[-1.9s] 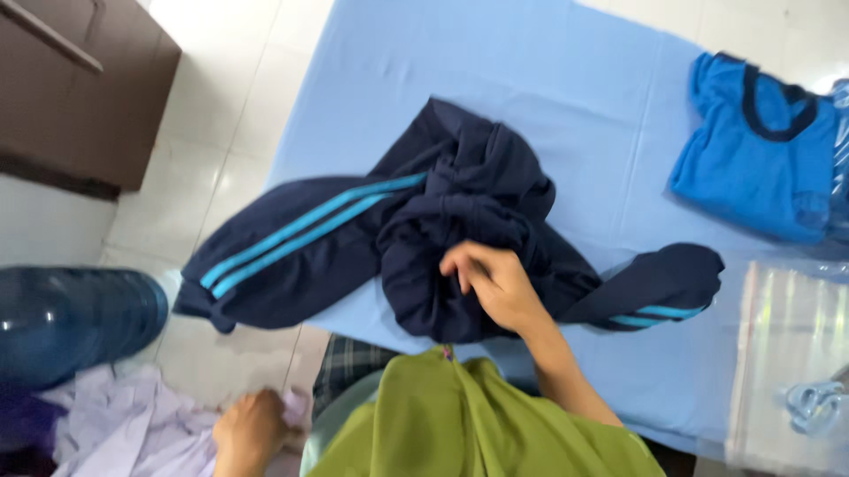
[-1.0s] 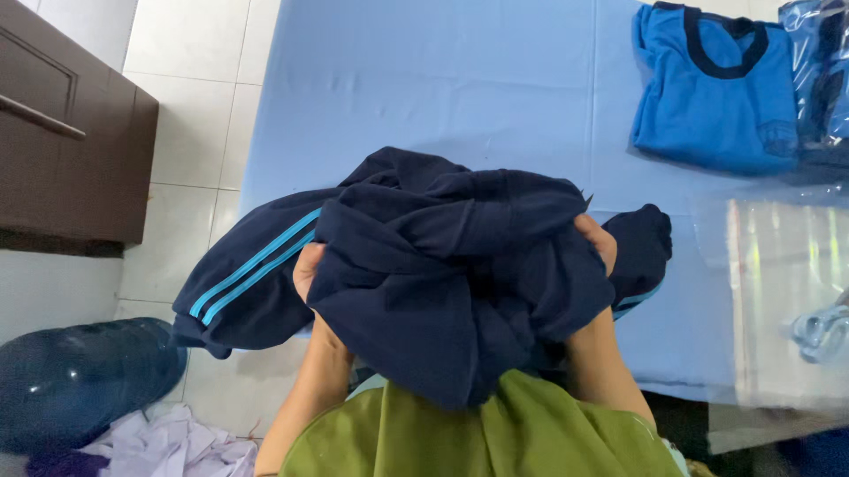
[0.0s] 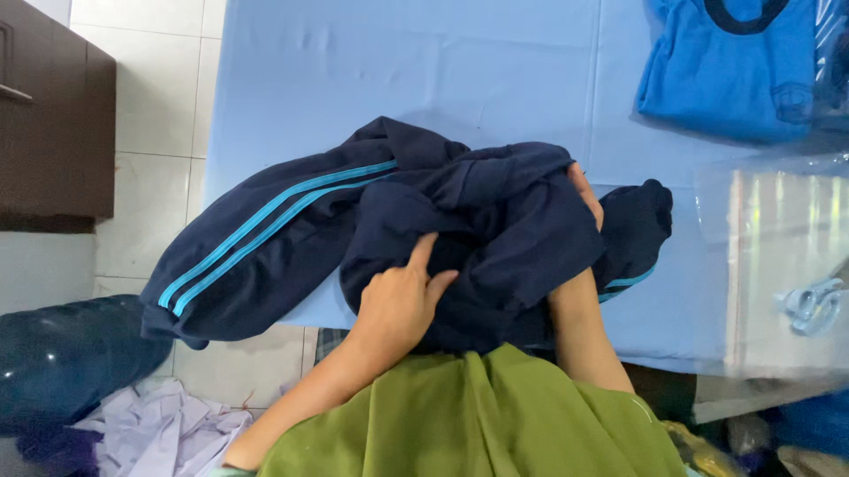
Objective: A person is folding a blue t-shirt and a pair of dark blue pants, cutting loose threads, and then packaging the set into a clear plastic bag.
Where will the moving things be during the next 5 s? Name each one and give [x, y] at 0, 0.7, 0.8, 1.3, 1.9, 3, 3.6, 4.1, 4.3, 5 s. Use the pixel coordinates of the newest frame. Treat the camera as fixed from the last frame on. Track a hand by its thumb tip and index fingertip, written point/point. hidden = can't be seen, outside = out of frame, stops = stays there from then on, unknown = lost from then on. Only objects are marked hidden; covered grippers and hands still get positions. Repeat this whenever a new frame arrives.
navy track pants with light blue stripes: [444, 238] [444, 236] [444, 235] [456, 231] [457, 237] [476, 265] [477, 287] [471, 300] [486, 303] [505, 274]
dark blue thread snips: hidden hidden hidden [594, 226] [726, 218] [774, 249] stops
left hand: [449, 287]/[433, 244] [438, 340]/[400, 231] [435, 340]/[396, 229] [483, 313]/[445, 192] [392, 246]/[346, 182] [438, 375]/[452, 364] [409, 356]/[411, 347] [416, 361]/[440, 330] [379, 360]/[423, 334] [364, 306]/[365, 303]
right hand: [565, 173]/[540, 153] [587, 188]/[547, 169] [585, 190]/[543, 170] [534, 267]/[540, 228] [700, 223]/[717, 203] [529, 275]/[530, 231] [577, 292]/[554, 278] [556, 364]/[536, 319] [569, 377]/[571, 362] [667, 291]/[683, 284]

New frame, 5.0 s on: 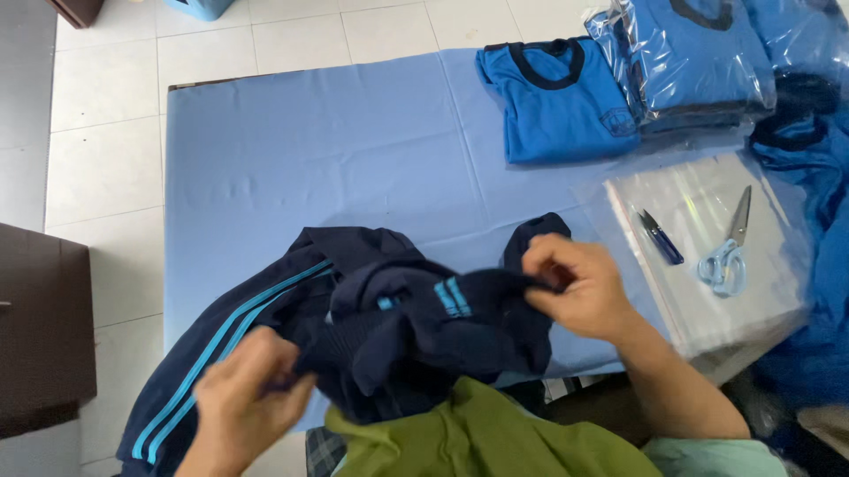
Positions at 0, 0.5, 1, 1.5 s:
navy track pants with light blue stripes: [398, 325] [379, 274] [376, 292] [390, 311]
left hand: [294, 388]/[291, 384] [314, 353]/[322, 309] [263, 418]/[297, 358] [343, 429]/[345, 405]
right hand: [535, 299]/[535, 290] [532, 277]/[489, 240] [537, 345]/[490, 323] [498, 90]/[514, 83]

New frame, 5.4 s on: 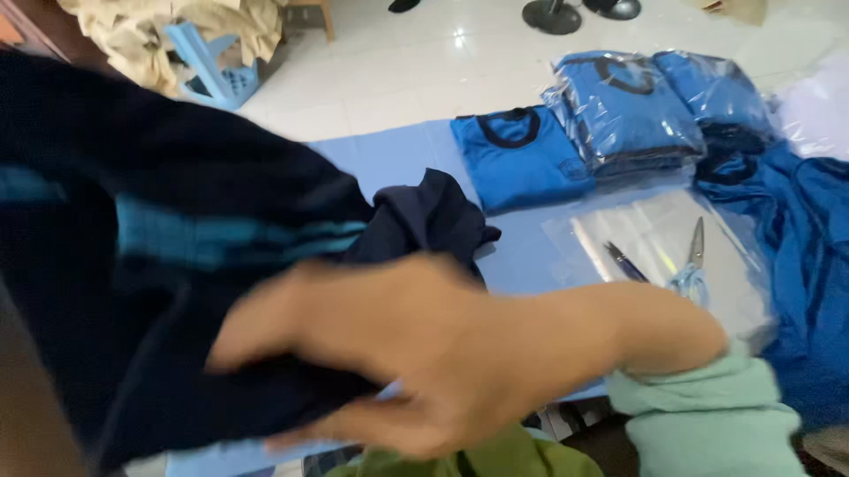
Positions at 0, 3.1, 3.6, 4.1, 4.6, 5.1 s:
navy track pants with light blue stripes: [225, 225] [404, 365] [422, 294] [396, 321] [385, 297] [404, 315]
right hand: [546, 337]/[514, 354] [607, 252]/[638, 260] [698, 210]/[711, 185] [723, 223]/[721, 231] [692, 242]/[683, 220] [713, 274]/[713, 259]

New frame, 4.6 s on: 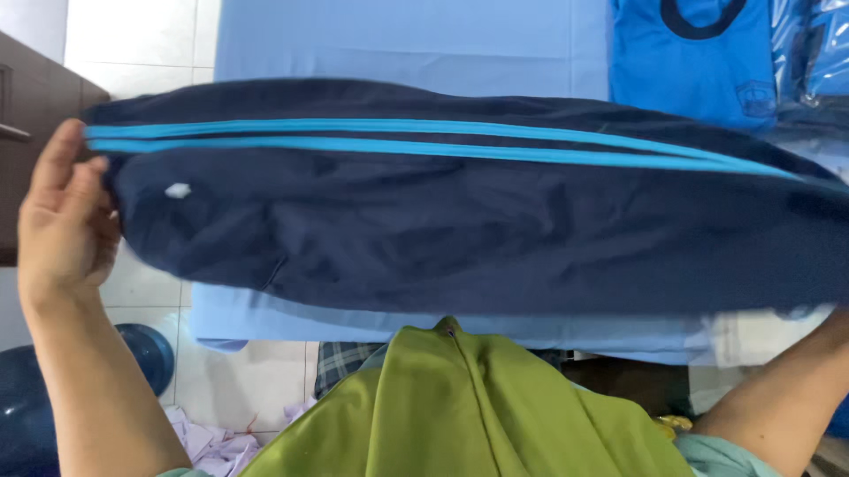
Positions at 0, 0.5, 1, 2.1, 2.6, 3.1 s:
navy track pants with light blue stripes: [451, 199] [460, 221] [465, 230] [459, 227] [441, 227] [408, 209]
left hand: [96, 175]/[90, 148] [132, 224]/[140, 217] [175, 226]/[168, 227] [166, 132]/[174, 146] unknown
right hand: [833, 234]/[843, 204] [820, 273]/[829, 255] [771, 218]/[757, 221] [579, 415]/[580, 417] [717, 231]/[743, 163] [715, 242]/[708, 206]

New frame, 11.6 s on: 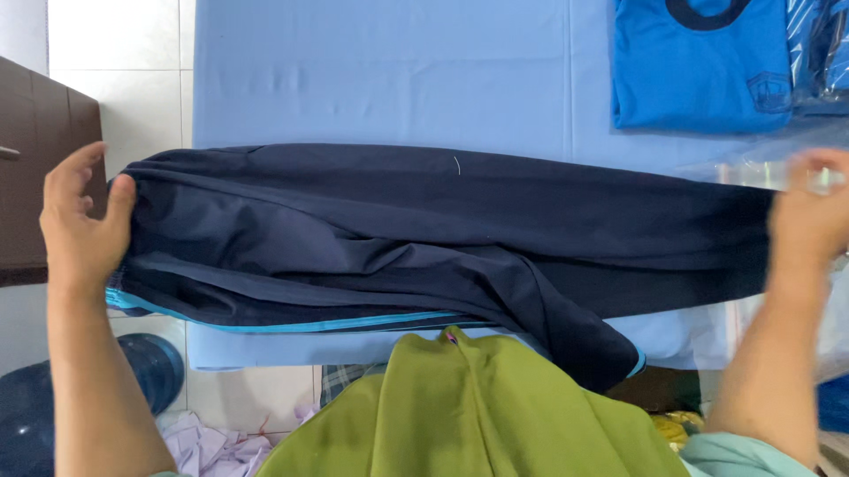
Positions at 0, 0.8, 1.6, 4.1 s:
left hand: [132, 192]/[110, 164] [153, 217]/[152, 200] unknown

